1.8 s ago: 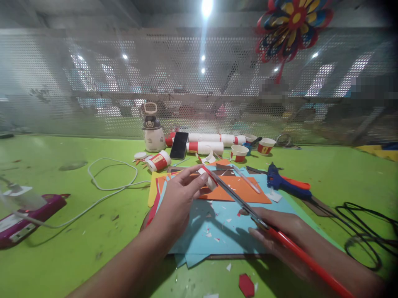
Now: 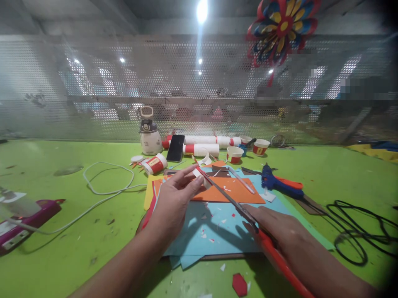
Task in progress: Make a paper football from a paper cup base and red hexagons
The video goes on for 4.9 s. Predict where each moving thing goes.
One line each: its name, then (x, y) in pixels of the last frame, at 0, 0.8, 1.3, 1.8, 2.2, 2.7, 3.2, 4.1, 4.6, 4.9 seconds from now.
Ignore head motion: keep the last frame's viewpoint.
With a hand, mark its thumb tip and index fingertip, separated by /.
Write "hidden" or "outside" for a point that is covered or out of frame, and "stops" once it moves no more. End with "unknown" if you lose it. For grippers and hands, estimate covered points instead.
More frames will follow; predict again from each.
right hand: (253, 228)/(236, 213) (252, 225)/(235, 213) (251, 227)/(232, 214) (247, 228)/(230, 212) (251, 226)/(234, 215) (252, 227)/(235, 218) (250, 227)/(236, 225) (249, 227)/(232, 220) (248, 226)/(230, 213) (246, 227)/(228, 210)

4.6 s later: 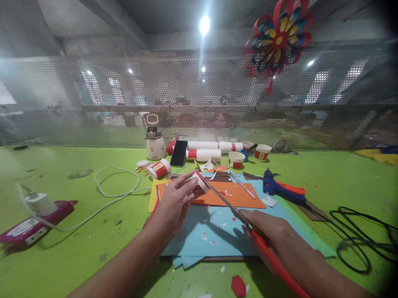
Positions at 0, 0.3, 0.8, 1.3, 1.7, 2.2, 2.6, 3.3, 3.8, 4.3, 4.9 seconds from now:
right hand: (246, 228)/(230, 216) (244, 229)/(228, 213) (243, 230)/(227, 215) (245, 229)/(229, 216) (243, 230)/(227, 212) (243, 229)/(227, 215) (246, 233)/(230, 227) (242, 230)/(227, 219) (242, 230)/(230, 230) (255, 233)/(234, 219) (255, 235)/(234, 219)

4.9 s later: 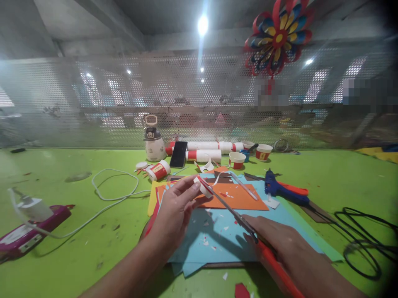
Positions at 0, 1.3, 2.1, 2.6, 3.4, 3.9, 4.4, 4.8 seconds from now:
left hand: (203, 183)/(206, 180) (203, 183)/(205, 181) (203, 183)/(205, 180) (206, 184)/(201, 177) (201, 180)/(199, 173) (200, 182)/(199, 176) stops
right hand: (259, 240)/(236, 223) (245, 239)/(228, 222) (248, 240)/(227, 221) (248, 237)/(229, 221) (249, 237)/(230, 225) (250, 235)/(233, 220) (250, 235)/(234, 224) (248, 234)/(233, 225)

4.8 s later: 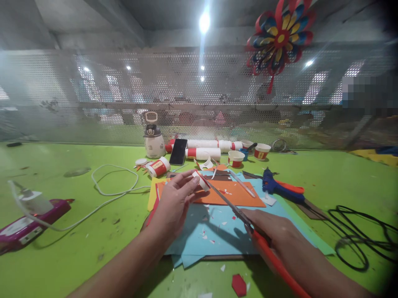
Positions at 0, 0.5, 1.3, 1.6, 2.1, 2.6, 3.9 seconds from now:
right hand: (246, 228)/(231, 220) (246, 229)/(230, 219) (244, 229)/(230, 219) (247, 229)/(230, 215) (245, 232)/(228, 216) (245, 232)/(227, 211) (243, 232)/(226, 215)

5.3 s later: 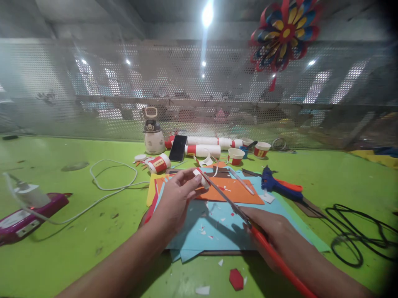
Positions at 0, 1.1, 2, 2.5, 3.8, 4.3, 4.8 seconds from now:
right hand: (245, 225)/(226, 209) (245, 231)/(230, 225) (244, 229)/(226, 216) (241, 226)/(231, 226) (245, 227)/(232, 226) (244, 226)/(231, 223) (246, 226)/(230, 215)

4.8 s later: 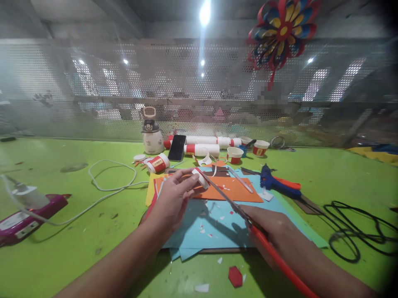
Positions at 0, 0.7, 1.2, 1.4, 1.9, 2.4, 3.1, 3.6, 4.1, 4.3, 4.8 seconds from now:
right hand: (245, 224)/(229, 213) (243, 224)/(230, 219) (245, 224)/(227, 211) (244, 223)/(226, 210) (243, 223)/(225, 213) (243, 225)/(225, 213) (243, 224)/(231, 221) (244, 226)/(226, 212) (244, 225)/(230, 222) (244, 226)/(227, 214) (244, 227)/(227, 212)

